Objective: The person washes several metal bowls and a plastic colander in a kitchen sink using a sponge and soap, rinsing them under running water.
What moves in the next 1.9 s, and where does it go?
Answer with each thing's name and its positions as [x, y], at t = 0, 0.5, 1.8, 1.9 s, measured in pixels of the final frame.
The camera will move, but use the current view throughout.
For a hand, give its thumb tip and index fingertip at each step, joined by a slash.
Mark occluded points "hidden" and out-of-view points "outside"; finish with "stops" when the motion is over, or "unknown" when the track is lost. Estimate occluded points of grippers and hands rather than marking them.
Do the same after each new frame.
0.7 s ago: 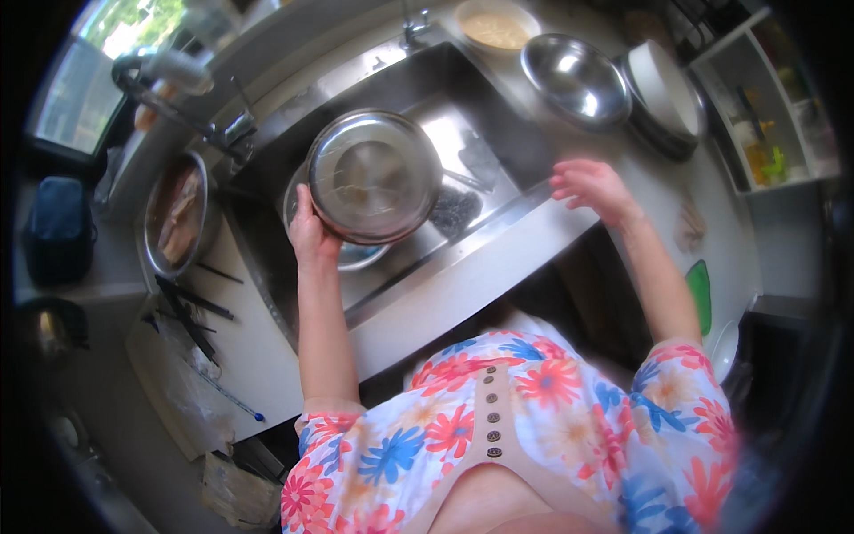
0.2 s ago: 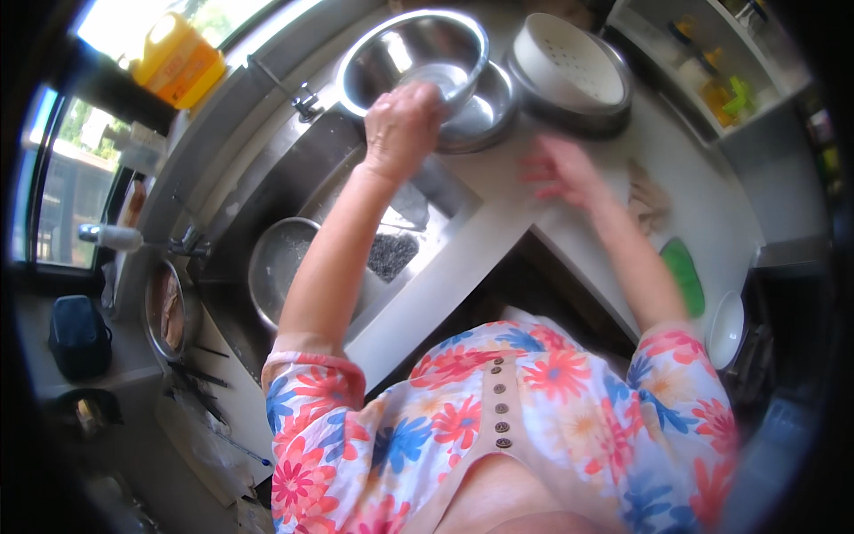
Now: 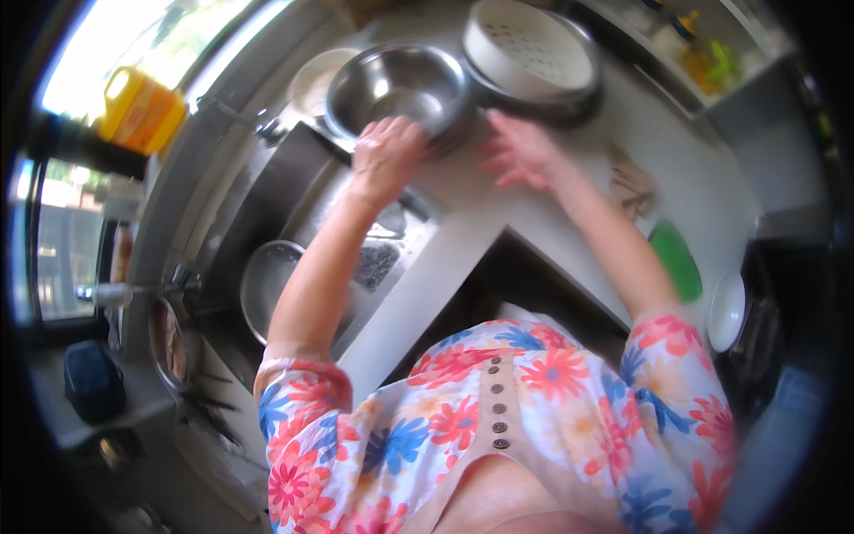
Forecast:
stainless steel bowl: [396, 93] [386, 107] [202, 256] [207, 257]
stainless steel bowl: [411, 112] [403, 127] [178, 223] [183, 223]
left hand: [418, 144]/[407, 143] [351, 140]/[351, 144] [151, 309]/[143, 301] [148, 308]/[141, 298]
right hand: [487, 116]/[484, 128] [425, 109]/[441, 134] [275, 172]/[262, 144] [278, 173]/[265, 145]

